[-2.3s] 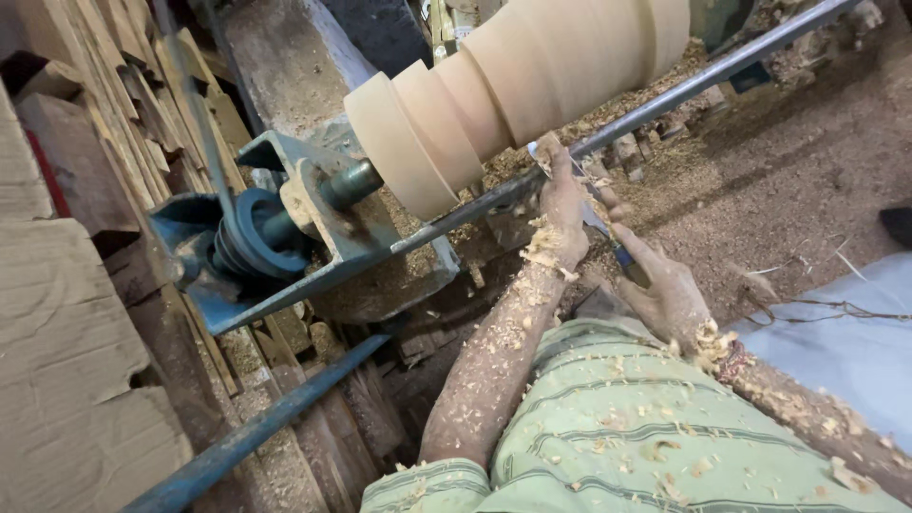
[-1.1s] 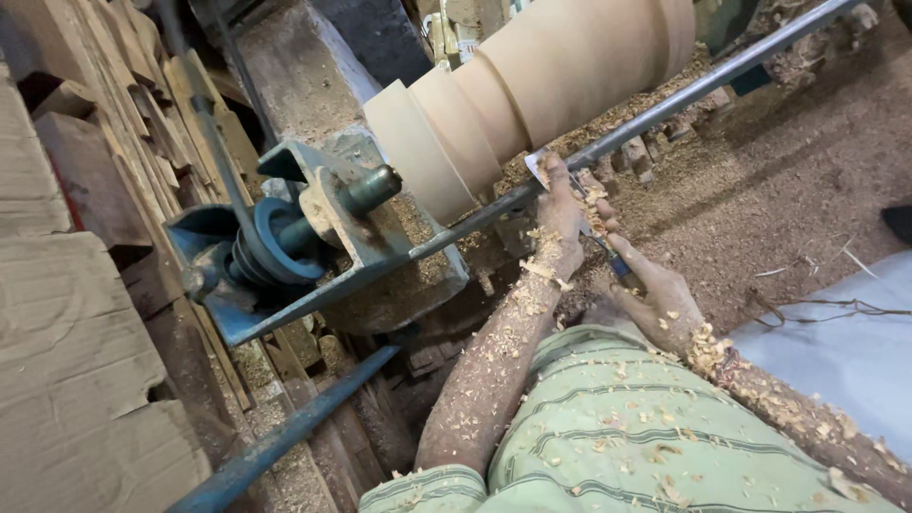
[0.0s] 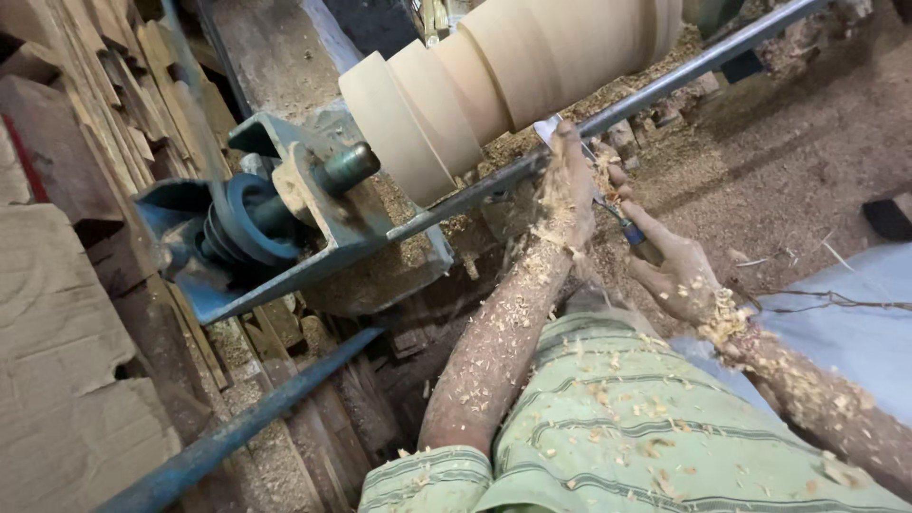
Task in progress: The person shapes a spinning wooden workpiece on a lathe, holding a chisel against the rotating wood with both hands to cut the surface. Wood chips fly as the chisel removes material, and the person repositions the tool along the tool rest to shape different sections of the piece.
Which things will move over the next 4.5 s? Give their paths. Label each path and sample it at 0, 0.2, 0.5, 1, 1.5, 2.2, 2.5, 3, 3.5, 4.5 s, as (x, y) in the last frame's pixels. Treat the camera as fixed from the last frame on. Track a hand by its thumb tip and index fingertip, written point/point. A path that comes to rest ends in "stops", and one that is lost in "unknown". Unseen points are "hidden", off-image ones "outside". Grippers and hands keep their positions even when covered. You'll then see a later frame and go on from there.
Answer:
wide steel chisel with blue-collared handle: (601, 200) (610, 198) (630, 237) (595, 195) (580, 208) (583, 212) (595, 205) (602, 205) (598, 199) (602, 213)
left hand: (560, 126)/(584, 136) (594, 142)/(625, 165) (573, 267)/(567, 248) (551, 128)/(601, 151) (533, 133)/(579, 165) (540, 139)/(578, 140) (557, 133)/(597, 160) (566, 130)/(608, 161) (565, 125)/(599, 148) (570, 141)/(611, 171)
right hand: (636, 262)/(632, 201) (651, 279)/(648, 221) (668, 304)/(669, 254) (611, 260)/(617, 199) (600, 274)/(602, 215) (605, 281)/(606, 222) (619, 271)/(621, 213) (619, 275)/(626, 212) (619, 266)/(621, 203) (628, 282)/(633, 227)

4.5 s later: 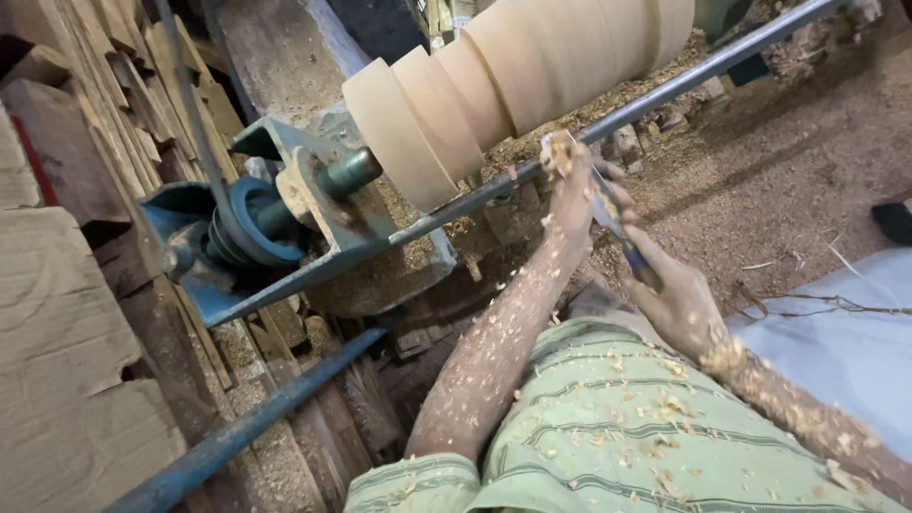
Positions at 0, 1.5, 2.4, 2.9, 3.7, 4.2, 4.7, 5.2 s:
wide steel chisel with blue-collared handle: (607, 217) (574, 225) (598, 214) (594, 215) (576, 227) (591, 222) (596, 222) (600, 223)
left hand: (575, 144)/(617, 175) (535, 149)/(570, 170) (564, 131)/(606, 168) (559, 131)/(601, 167) (540, 147)/(577, 176) (555, 144)/(593, 178) (561, 140)/(602, 174) (565, 136)/(607, 171)
right hand: (632, 285)/(638, 231) (584, 289)/(593, 231) (602, 281)/(616, 222) (597, 277)/(613, 219) (585, 291)/(594, 235) (595, 288)/(609, 227) stops

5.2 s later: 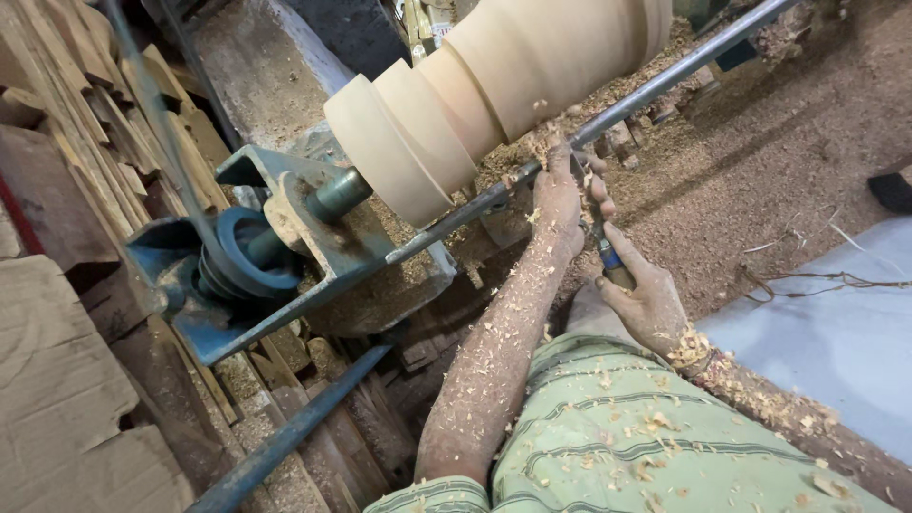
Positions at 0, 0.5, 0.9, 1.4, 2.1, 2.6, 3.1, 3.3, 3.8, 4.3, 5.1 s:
wide steel chisel with blue-collared handle: (596, 221) (623, 217) (603, 218) (582, 220) (576, 226) (582, 228) (592, 217) (596, 217) (596, 215) (598, 216) (588, 217)
left hand: (552, 137)/(598, 168) (589, 134)/(644, 169) (567, 150)/(605, 169) (545, 144)/(586, 171) (535, 150)/(576, 177) (546, 156)/(585, 185) (558, 143)/(594, 170) (558, 141)/(596, 169) (564, 140)/(600, 168) (573, 138)/(608, 168) (554, 144)/(591, 174)
right hand: (600, 282)/(611, 223) (630, 278)/(648, 221) (607, 287)/(621, 226) (593, 286)/(601, 220) (592, 293)/(594, 228) (590, 294)/(600, 236) (604, 285)/(614, 223) (612, 287)/(617, 224) (608, 285)/(617, 223) (601, 283)/(617, 224) (601, 287)/(610, 224)

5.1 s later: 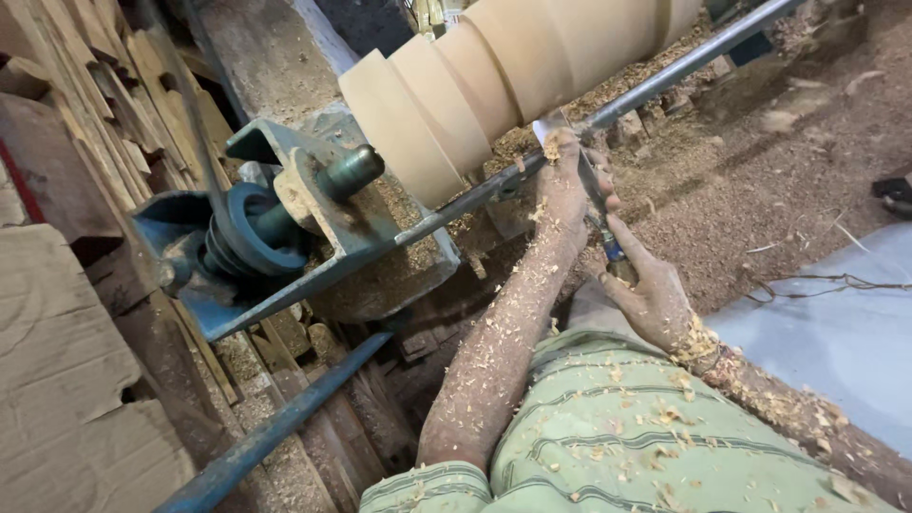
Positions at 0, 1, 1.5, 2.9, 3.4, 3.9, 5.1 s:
wide steel chisel with blue-collared handle: (596, 208) (590, 220) (603, 199) (585, 211) (594, 207) (595, 206) (626, 238)
left hand: (565, 133)/(600, 164) (550, 151)/(600, 175) (574, 139)/(608, 164) (558, 144)/(587, 170) (568, 138)/(597, 166) (571, 133)/(603, 165) (612, 204)/(637, 213)
right hand: (605, 279)/(617, 216) (612, 288)/(621, 231) (608, 275)/(625, 210) (595, 282)/(604, 220) (605, 277)/(615, 216) (600, 275)/(616, 216) (647, 302)/(654, 245)

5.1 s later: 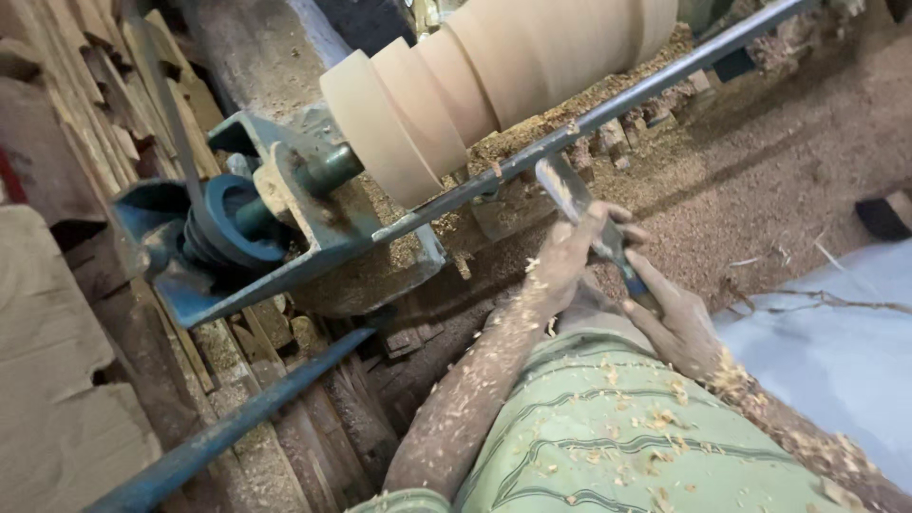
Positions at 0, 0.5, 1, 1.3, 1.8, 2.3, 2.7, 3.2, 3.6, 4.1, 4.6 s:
wide steel chisel with blue-collared handle: (607, 245) (591, 208) (594, 208) (598, 203) (607, 253) (590, 199) (592, 196) (596, 215) (581, 206) (572, 212) (569, 215)
left hand: (593, 210)/(619, 220) (563, 138)/(591, 162) (568, 141)/(586, 161) (571, 137)/(592, 158) (565, 217)/(591, 226) (557, 138)/(585, 154) (552, 128)/(580, 148) (559, 149)/(596, 174) (545, 136)/(582, 158) (533, 141)/(573, 171) (534, 144)/(568, 172)
right hand: (625, 309)/(635, 253) (604, 274)/(609, 211) (616, 270)/(619, 211) (620, 268)/(621, 204) (641, 301)/(621, 241) (606, 255)/(610, 199) (617, 267)/(618, 191) (615, 282)/(621, 221) (602, 272)/(605, 209) (591, 275)/(596, 214) (581, 276)/(592, 218)

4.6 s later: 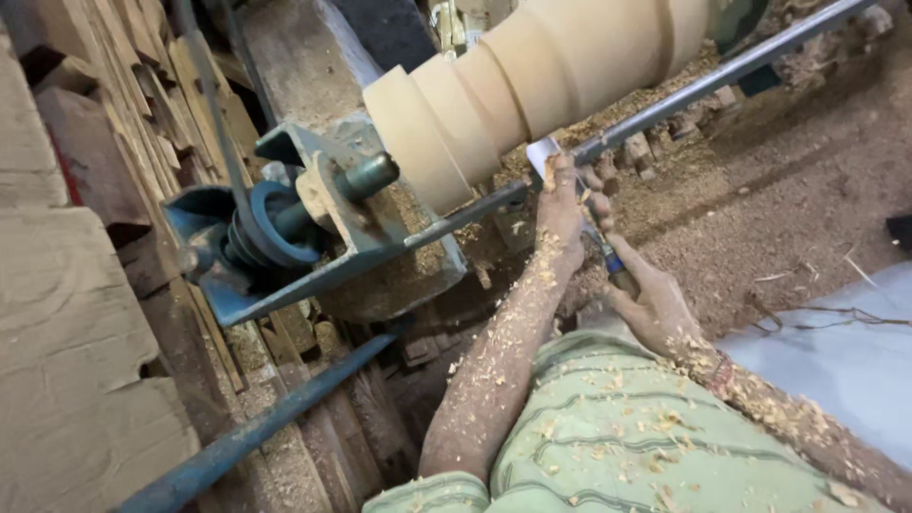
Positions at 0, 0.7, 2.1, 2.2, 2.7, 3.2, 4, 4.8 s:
wide steel chisel with blue-collared handle: (593, 228) (608, 226) (609, 218) (610, 220) (611, 217) (614, 213) (625, 213) (623, 225)
left hand: (559, 158)/(592, 186) (578, 152)/(608, 178) (575, 143)/(605, 167) (575, 143)/(602, 167) (576, 144)/(606, 168) (578, 149)/(606, 168) (600, 144)/(621, 155) (571, 167)/(614, 182)
right hand: (606, 289)/(616, 231) (623, 288)/(629, 231) (628, 285)/(634, 224) (631, 283)/(634, 220) (635, 283)/(638, 221) (636, 276)/(637, 214) (653, 279)/(644, 224) (646, 292)/(644, 227)

